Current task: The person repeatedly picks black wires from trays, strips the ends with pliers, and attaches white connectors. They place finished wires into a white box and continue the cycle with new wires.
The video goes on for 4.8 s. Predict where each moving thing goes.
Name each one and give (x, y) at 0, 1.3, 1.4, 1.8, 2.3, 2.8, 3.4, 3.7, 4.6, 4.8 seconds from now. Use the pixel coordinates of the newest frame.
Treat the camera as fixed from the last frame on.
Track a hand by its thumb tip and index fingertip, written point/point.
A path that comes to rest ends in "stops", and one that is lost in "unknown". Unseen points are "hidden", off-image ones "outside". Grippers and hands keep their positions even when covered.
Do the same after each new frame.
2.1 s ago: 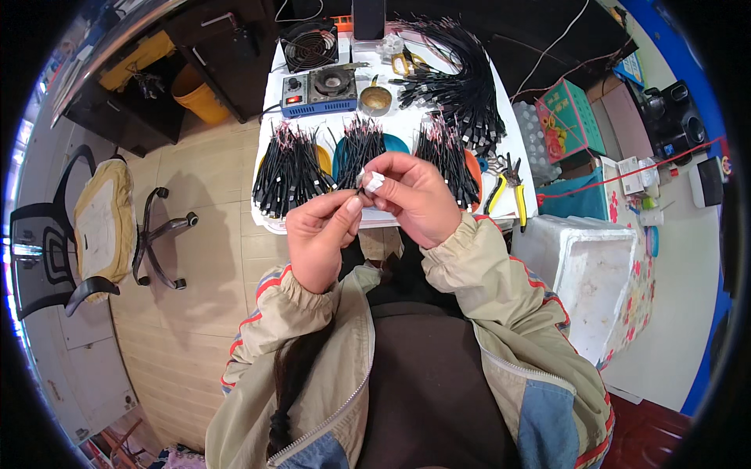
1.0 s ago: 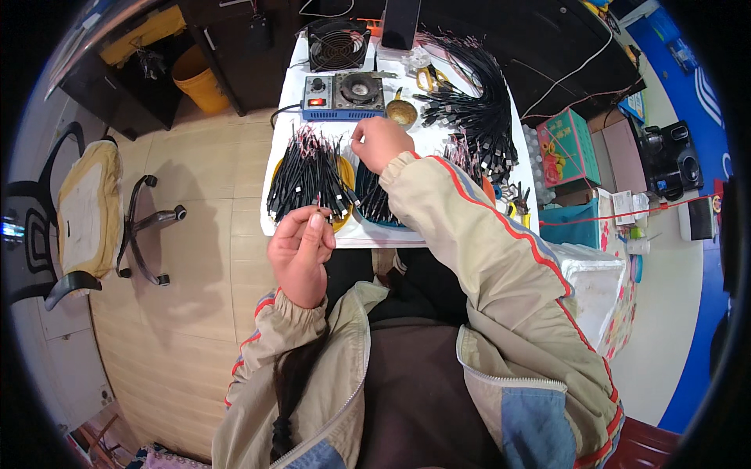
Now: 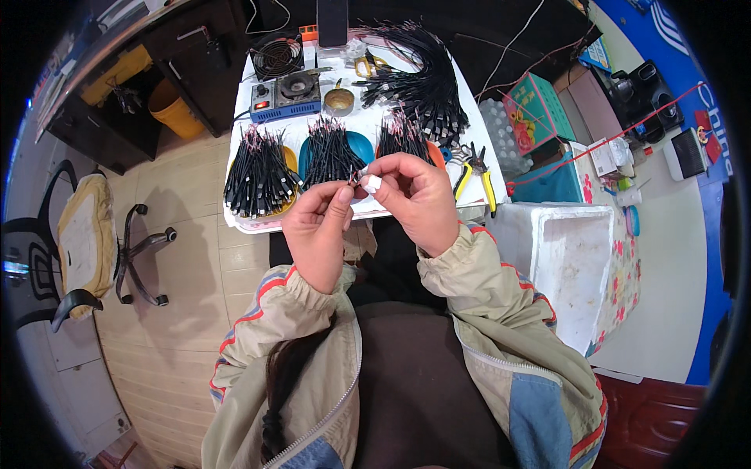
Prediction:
black cable bunch with stripped ends: (352, 186) (381, 215) (383, 215) (361, 187) (370, 199) (318, 216) (360, 199) (363, 201) (369, 226) (359, 252)
left hand: (347, 191)/(352, 186) (374, 220)/(383, 211) (376, 220)/(385, 212) (356, 192)/(366, 189) (358, 159)/(367, 154) (310, 190)/(320, 182) (355, 201)/(363, 193) (356, 203)/(364, 196) (363, 233)/(374, 232) (351, 253)/(358, 251)
right hand: (367, 184)/(366, 177) (387, 200)/(384, 197) (386, 204)/(379, 202) (418, 162)/(422, 156) (396, 156)/(402, 153) (407, 167)/(411, 164) (365, 223)/(371, 217) (377, 206)/(380, 196) (374, 215)/(365, 212) (367, 229)/(358, 226)

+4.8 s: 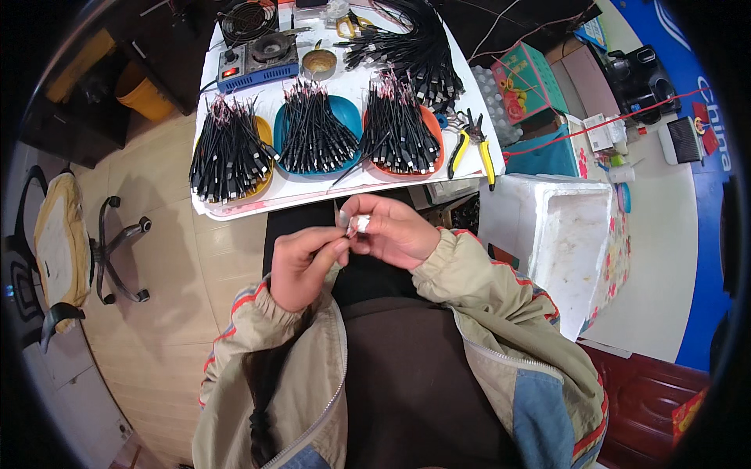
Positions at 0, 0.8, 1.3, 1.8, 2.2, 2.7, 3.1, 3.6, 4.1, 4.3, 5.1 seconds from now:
black cable bunch with stripped ends: (350, 236) (317, 209) (313, 196) (349, 225) (334, 95) (358, 181) (390, 172) (403, 178) (398, 183) (395, 186) (395, 222)
long black USB cable: hidden hidden hidden hidden (333, 193) (342, 253) hidden hidden hidden hidden hidden
left hand: (340, 238)/(348, 235) (313, 215)/(326, 217) (310, 201)/(322, 202) (347, 176)/(363, 181) (331, 63)/(350, 73) (351, 173)/(367, 178) (382, 168)/(394, 174) (397, 180)/(398, 174) (392, 188)/(403, 189) (387, 189)/(401, 195) (388, 225)/(401, 226)
right hand: (358, 209)/(346, 206) (416, 144)/(421, 141) (448, 89)/(462, 91) (481, 95)/(482, 106) (340, 250)/(347, 237) (407, 135)/(406, 123) (420, 186)/(415, 169) (417, 171)/(415, 168) (415, 187)/(420, 182) (414, 186)/(416, 182) (416, 209)/(403, 204)

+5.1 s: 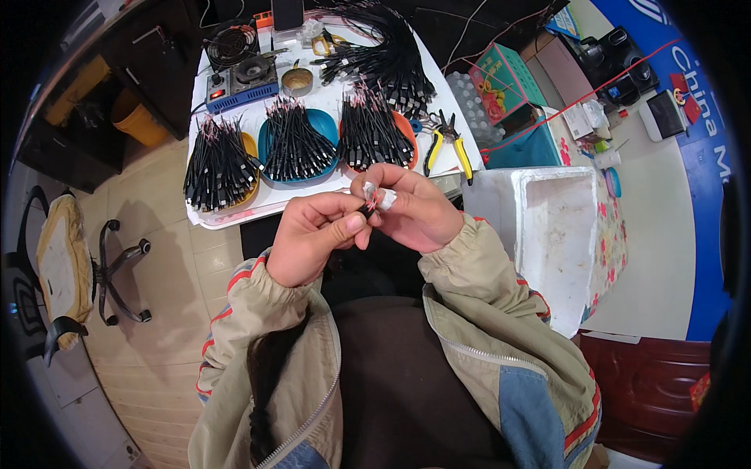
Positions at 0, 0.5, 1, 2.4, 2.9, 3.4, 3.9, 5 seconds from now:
black cable bunch with stripped ends: (365, 211) (364, 221) (364, 218) (358, 218) (351, 228) (356, 220) (359, 229) (345, 239)
left hand: (359, 215)/(372, 216) (357, 222)/(369, 227) (357, 219)/(369, 226) (355, 220)/(363, 225) (345, 229)/(353, 240) (341, 232)/(349, 223) (349, 236)/(353, 230) (337, 242)/(347, 242)
right hand: (382, 197)/(371, 194) (373, 204)/(357, 199) (373, 204)/(351, 192) (361, 214)/(374, 213) (385, 232)/(383, 211) (371, 224)/(366, 221) (379, 230)/(376, 220) (365, 239)/(359, 227)

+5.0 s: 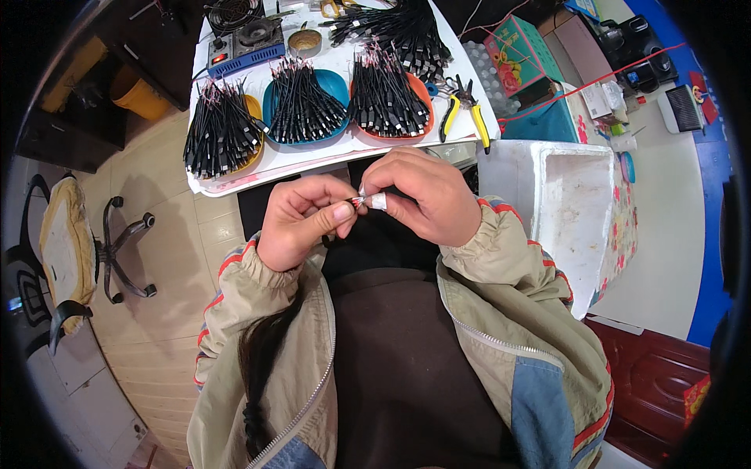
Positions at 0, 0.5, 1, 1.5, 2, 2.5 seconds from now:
left hand: (347, 207)/(358, 207) (333, 200)/(346, 195) (354, 209)/(360, 198) (350, 204)/(360, 195) (343, 210)/(361, 206) (348, 210)/(354, 200)
right hand: (377, 205)/(372, 191) (382, 195)/(379, 164) (376, 192)/(366, 197) (381, 202)/(377, 189) (380, 208)/(377, 192) (377, 208)/(371, 190)

